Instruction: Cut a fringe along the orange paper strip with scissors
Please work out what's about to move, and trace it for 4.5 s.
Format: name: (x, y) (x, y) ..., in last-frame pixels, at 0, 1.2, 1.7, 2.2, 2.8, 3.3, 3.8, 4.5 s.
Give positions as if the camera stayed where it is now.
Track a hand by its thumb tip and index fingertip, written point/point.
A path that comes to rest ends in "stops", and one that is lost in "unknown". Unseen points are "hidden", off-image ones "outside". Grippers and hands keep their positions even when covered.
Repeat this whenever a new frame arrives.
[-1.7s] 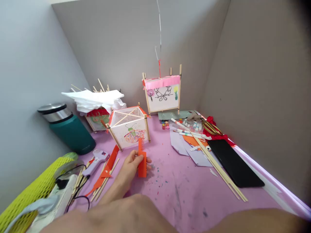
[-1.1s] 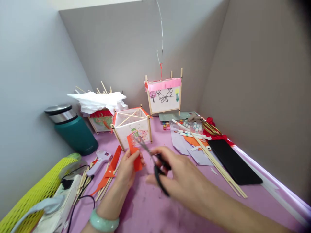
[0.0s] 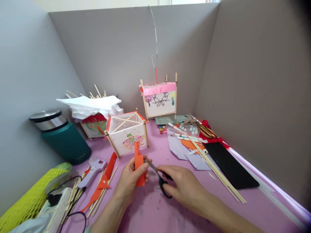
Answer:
orange fringed paper strip: (139, 165) (144, 164) (145, 165) (144, 167) stops
left hand: (149, 162)/(147, 158) (148, 164)/(148, 171) (149, 165)/(149, 171) (149, 165)/(148, 172) (148, 165)/(148, 171) (147, 165)/(147, 172) (146, 166)/(145, 174) (146, 164)/(147, 171)
right hand: (168, 185)/(157, 175) (157, 194)/(156, 179) (157, 190)/(154, 178) (155, 189)/(156, 180) (155, 190)/(154, 179) (155, 189)/(155, 179) (156, 189)/(155, 179) (159, 193)/(157, 180)

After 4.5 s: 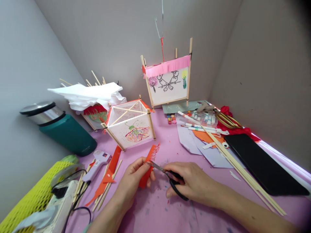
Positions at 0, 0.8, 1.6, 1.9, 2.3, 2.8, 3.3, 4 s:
black-handled scissors: (166, 173) (164, 175) (167, 171) (178, 170) (183, 174) (187, 180) stops
left hand: (151, 162)/(153, 169) (155, 166)/(159, 172) (152, 163)/(153, 171) (149, 159)/(149, 167) (152, 162)/(151, 170) (153, 163)/(152, 173) (154, 164)/(152, 176) (154, 164)/(153, 177)
right hand: (167, 195)/(165, 179) (161, 195)/(164, 181) (169, 190)/(167, 173) (191, 179)/(177, 169) (198, 183)/(192, 177) (238, 155)/(247, 138) (243, 158)/(265, 146) (266, 164)/(269, 153)

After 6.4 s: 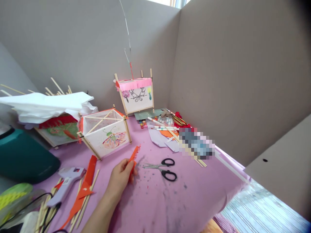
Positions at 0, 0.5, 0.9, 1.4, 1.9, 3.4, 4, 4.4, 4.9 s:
orange fringed paper strip: (133, 161) (133, 162) (132, 161) (131, 162) (124, 159) (130, 159) stops
black-handled scissors: (160, 167) (160, 167) (160, 167) (161, 169) (162, 159) (143, 168) stops
left hand: (136, 160)/(135, 167) (135, 160)/(135, 168) (136, 160)/(135, 169) (137, 160)/(135, 169) (129, 156)/(130, 162) (134, 158)/(134, 165) stops

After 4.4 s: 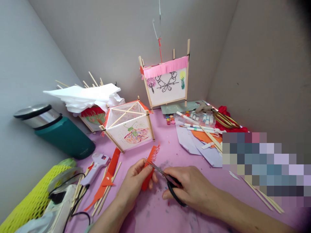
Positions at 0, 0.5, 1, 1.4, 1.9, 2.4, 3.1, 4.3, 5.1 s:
right hand: (164, 192)/(171, 187) (164, 192)/(170, 187) (163, 195)/(165, 184) (163, 195)/(166, 185) (163, 193)/(166, 183) (164, 196)/(169, 184) (163, 197)/(167, 184) (163, 199)/(166, 183) (162, 194)/(166, 183)

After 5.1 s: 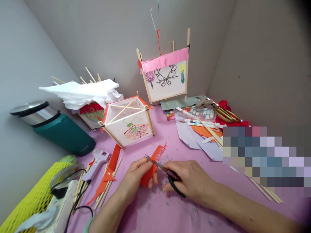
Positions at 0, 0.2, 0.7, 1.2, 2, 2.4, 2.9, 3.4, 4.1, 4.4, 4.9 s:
orange fringed paper strip: (152, 164) (151, 162) (150, 159) (149, 159) (153, 162) (152, 163) (151, 159) (150, 157) (149, 158) (150, 160) (152, 162)
left hand: (154, 162)/(156, 171) (153, 160)/(156, 169) (152, 158)/(155, 167) (152, 158)/(154, 168) (155, 160)/(158, 169) (155, 161)/(157, 172) (155, 160)/(157, 169) (154, 159)/(156, 166) (153, 157)/(154, 165) (154, 159)/(156, 168) (156, 162)/(159, 171)

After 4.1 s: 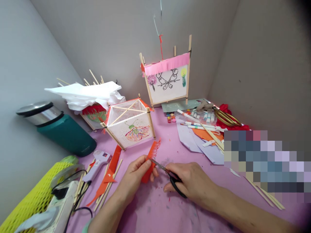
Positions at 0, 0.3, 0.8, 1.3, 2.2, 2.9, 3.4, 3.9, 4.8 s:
left hand: (154, 160)/(155, 168) (155, 161)/(157, 170) (157, 164)/(159, 173) (155, 165)/(156, 175) (156, 164)/(157, 175) (153, 160)/(155, 169) (153, 160)/(154, 169) (154, 161)/(155, 173) (155, 163)/(157, 176)
right hand: (164, 186)/(169, 180) (164, 192)/(168, 180) (163, 192)/(169, 182) (162, 193)/(169, 182) (163, 191)/(169, 179) (163, 191)/(168, 179) (163, 189)/(169, 180) (163, 190)/(170, 182) (161, 190)/(169, 182)

